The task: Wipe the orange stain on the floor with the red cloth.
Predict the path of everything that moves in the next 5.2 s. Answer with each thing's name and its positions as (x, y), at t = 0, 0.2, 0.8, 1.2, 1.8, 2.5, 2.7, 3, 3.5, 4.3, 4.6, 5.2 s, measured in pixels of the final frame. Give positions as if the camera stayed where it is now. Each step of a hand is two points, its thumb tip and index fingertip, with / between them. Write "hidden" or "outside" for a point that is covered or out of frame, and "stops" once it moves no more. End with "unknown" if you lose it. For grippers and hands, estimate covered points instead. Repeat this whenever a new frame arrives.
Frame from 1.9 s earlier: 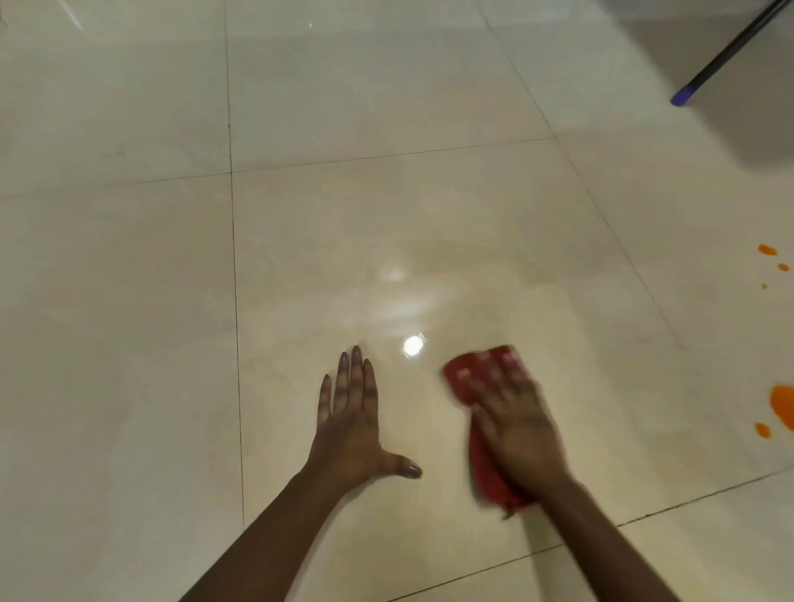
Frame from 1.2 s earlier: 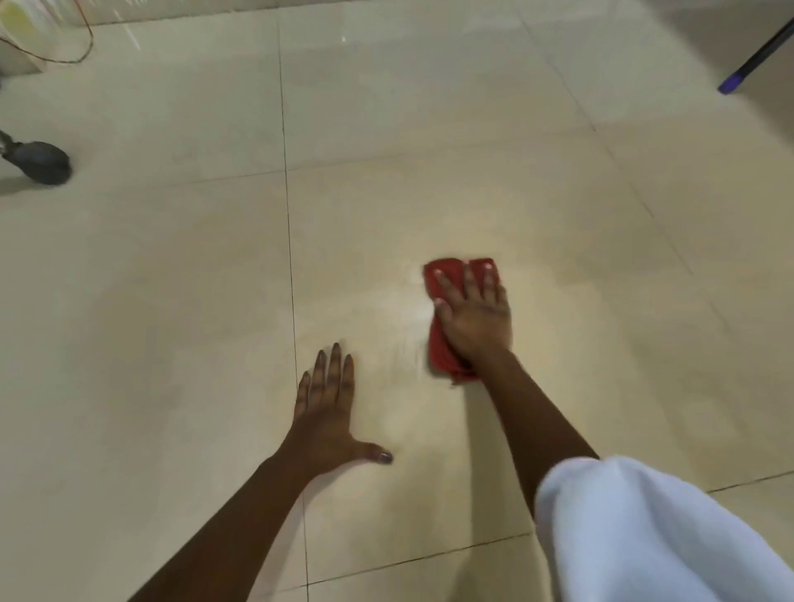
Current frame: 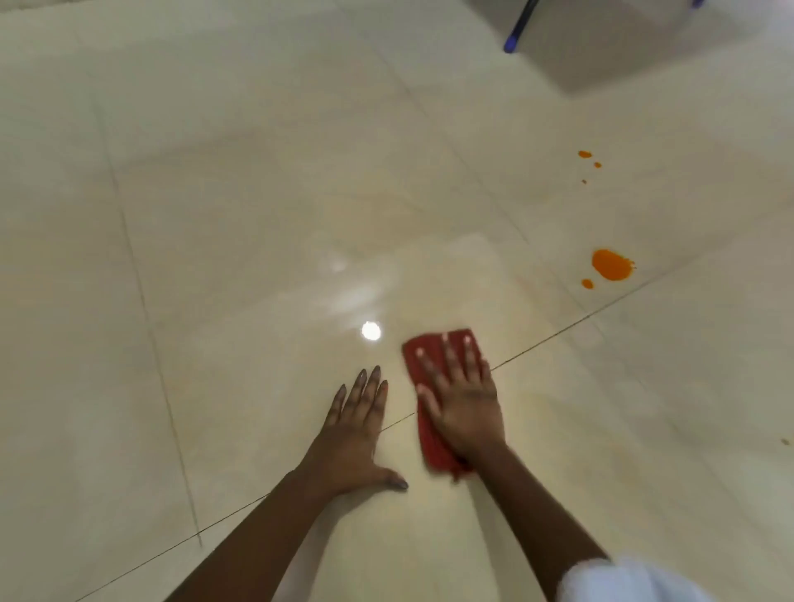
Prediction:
red cloth: (447, 400) (560, 436) (600, 470) (641, 451) (635, 382) (638, 274) (603, 312) (675, 301) (683, 306) (597, 313) (619, 285) (625, 203)
left hand: (414, 485)/(383, 375) (451, 501)/(431, 385) (533, 487)/(524, 386) (550, 434)/(548, 347) (553, 357)/(551, 276) (551, 334)/(540, 252) (554, 335)/(542, 250) (557, 332)/(543, 247) (562, 328)/(545, 243) (565, 328)/(542, 249) (546, 287)/(530, 219) (553, 237)/(531, 168)
right hand: (421, 389)/(425, 347) (534, 408)/(545, 372) (572, 441)/(597, 411) (607, 428)/(625, 393) (604, 363)/(609, 341) (624, 259)/(633, 240) (589, 295)/(595, 279) (657, 281)/(674, 266) (664, 285)/(679, 273) (576, 297)/(581, 271) (600, 267)/(612, 246) (614, 188)/(622, 174)

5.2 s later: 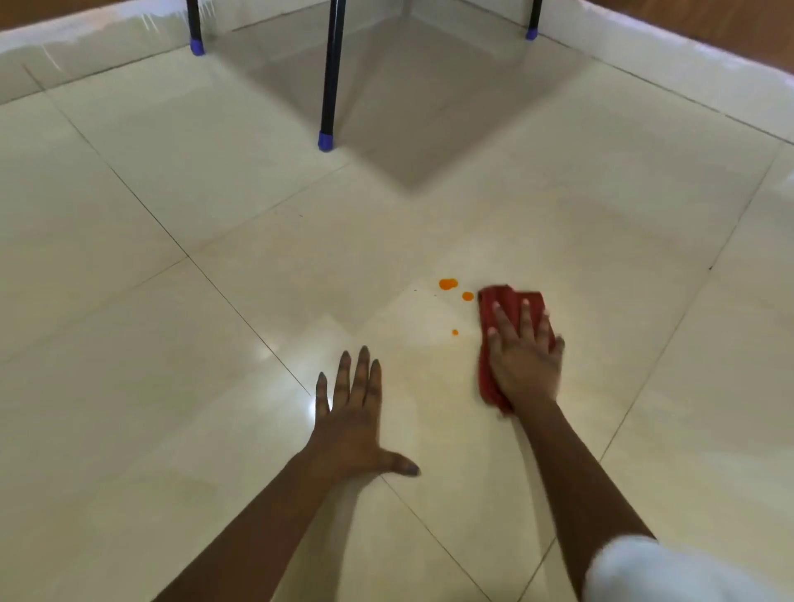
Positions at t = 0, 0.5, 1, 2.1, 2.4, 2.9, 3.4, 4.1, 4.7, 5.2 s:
red cloth: (514, 348) (489, 304) (460, 278) (521, 567) outside outside outside outside outside outside
left hand: (424, 469)/(367, 355) (426, 467)/(369, 353) (425, 463)/(369, 353) outside/(453, 501) outside/(531, 549) outside outside outside outside outside
right hand: (494, 332)/(499, 303) (472, 291)/(475, 267) (442, 268)/(444, 244) (496, 556)/(485, 503) (604, 591)/(604, 532) outside outside outside outside outside

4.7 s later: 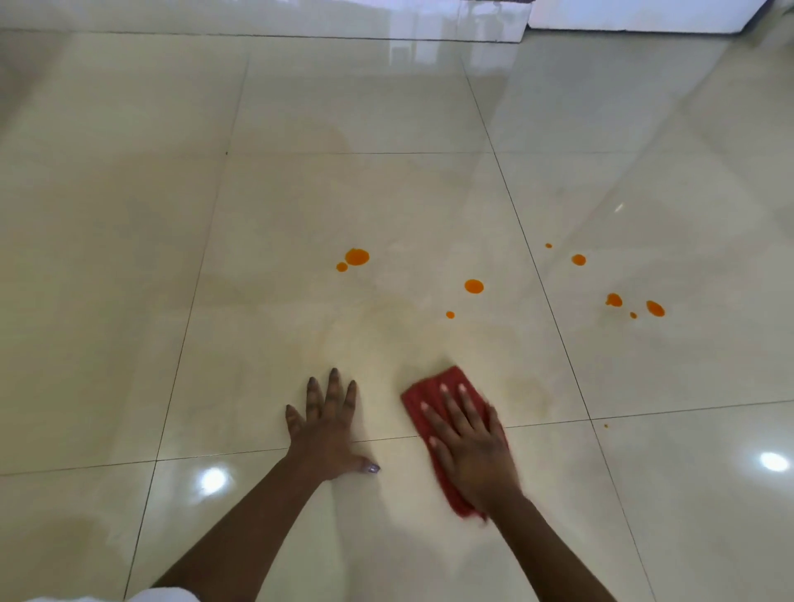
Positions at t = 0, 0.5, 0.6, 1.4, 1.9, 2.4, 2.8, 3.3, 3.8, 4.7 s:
red cloth: (457, 439) (487, 395) (496, 377) (481, 323) (438, 265) (405, 264) (383, 296) (372, 314) (439, 312) (471, 304)
left hand: (379, 468)/(350, 381) (398, 425)/(379, 347) (406, 423)/(382, 343) (421, 386)/(376, 308) (373, 358)/(310, 300) (358, 350)/(288, 302) (334, 367)/(265, 311) (320, 398)/(252, 341) (381, 384)/(320, 316) (423, 347)/(377, 281)
right hand: (436, 437)/(428, 408) (465, 385)/(466, 355) (476, 364)/(485, 336) (466, 323)/(460, 302) (417, 256)/(420, 235) (387, 258)/(383, 240) (370, 295)/(361, 280) (357, 317)/(345, 297) (424, 309)/(415, 293) (454, 300)/(448, 283)

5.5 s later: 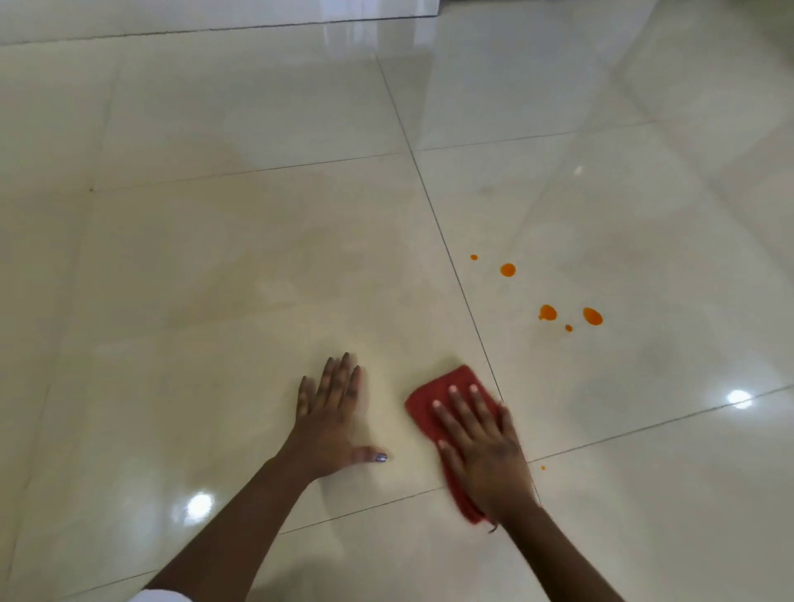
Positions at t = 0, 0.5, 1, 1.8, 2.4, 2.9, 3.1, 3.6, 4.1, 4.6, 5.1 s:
red cloth: (462, 441) (531, 413) (497, 393) (540, 393) (529, 318) (496, 311) (581, 310) (548, 295) (496, 346) (502, 334) (518, 287)
left hand: (390, 451)/(353, 359) (420, 457)/(397, 364) (400, 471)/(375, 368) (456, 412)/(438, 327) (472, 372)/(448, 292) (478, 369)/(441, 285) (480, 366)/(435, 284) (482, 364)/(441, 282) (479, 365)/(435, 278) (487, 360)/(433, 282) (463, 363)/(429, 278)
right hand: (443, 442)/(439, 403) (504, 401)/(507, 366) (469, 381)/(475, 348) (517, 379)/(524, 346) (509, 314)/(510, 290) (480, 312)/(474, 287) (561, 300)/(563, 280) (532, 291)/(530, 273) (479, 353)/(470, 324) (487, 339)/(479, 308) (501, 283)/(503, 260)

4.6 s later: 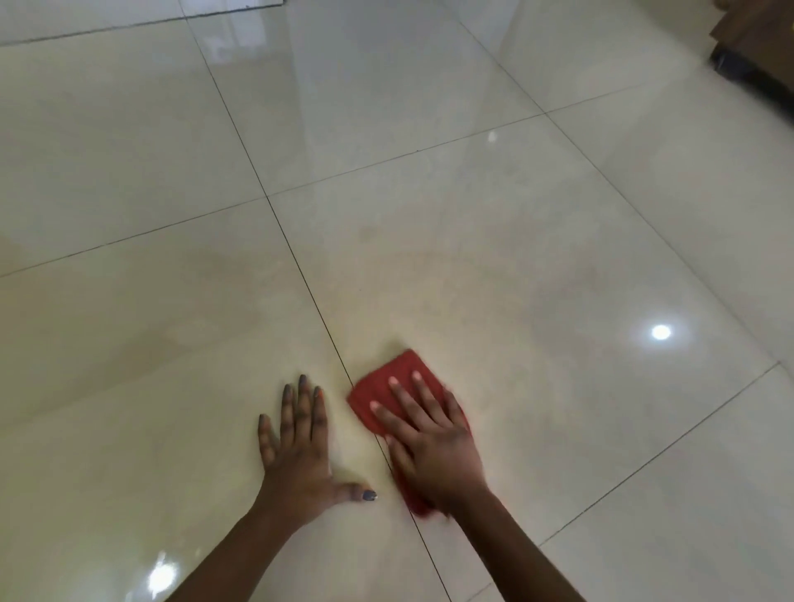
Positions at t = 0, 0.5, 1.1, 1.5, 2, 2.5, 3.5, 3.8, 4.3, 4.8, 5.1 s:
red cloth: (408, 428) (419, 358) (420, 456) (402, 510) (469, 419) (357, 390) outside outside outside outside (74, 533)
left hand: (385, 493)/(311, 382) (361, 489)/(303, 382) (274, 559)/(211, 446) (282, 580)/(212, 468) (279, 588)/(212, 466) outside/(78, 544) outside outside outside outside outside
right hand: (391, 438)/(377, 399) (399, 359)/(398, 325) (399, 466)/(388, 426) (382, 535)/(364, 486) (442, 413)/(441, 374) (324, 390)/(322, 351) outside outside outside outside (57, 568)/(10, 540)

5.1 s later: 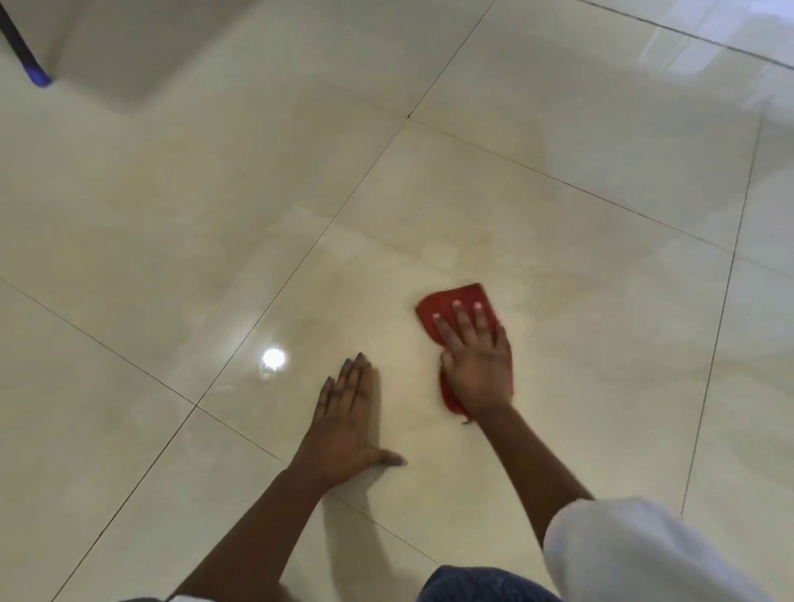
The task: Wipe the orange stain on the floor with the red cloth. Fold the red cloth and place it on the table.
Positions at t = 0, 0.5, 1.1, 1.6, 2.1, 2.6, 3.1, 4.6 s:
red cloth: (465, 348) (454, 375) hidden hidden hidden hidden hidden hidden
left hand: (410, 454)/(364, 356) (388, 396)/(374, 363) unknown
right hand: (445, 355)/(438, 317) (440, 390)/(426, 350) unknown

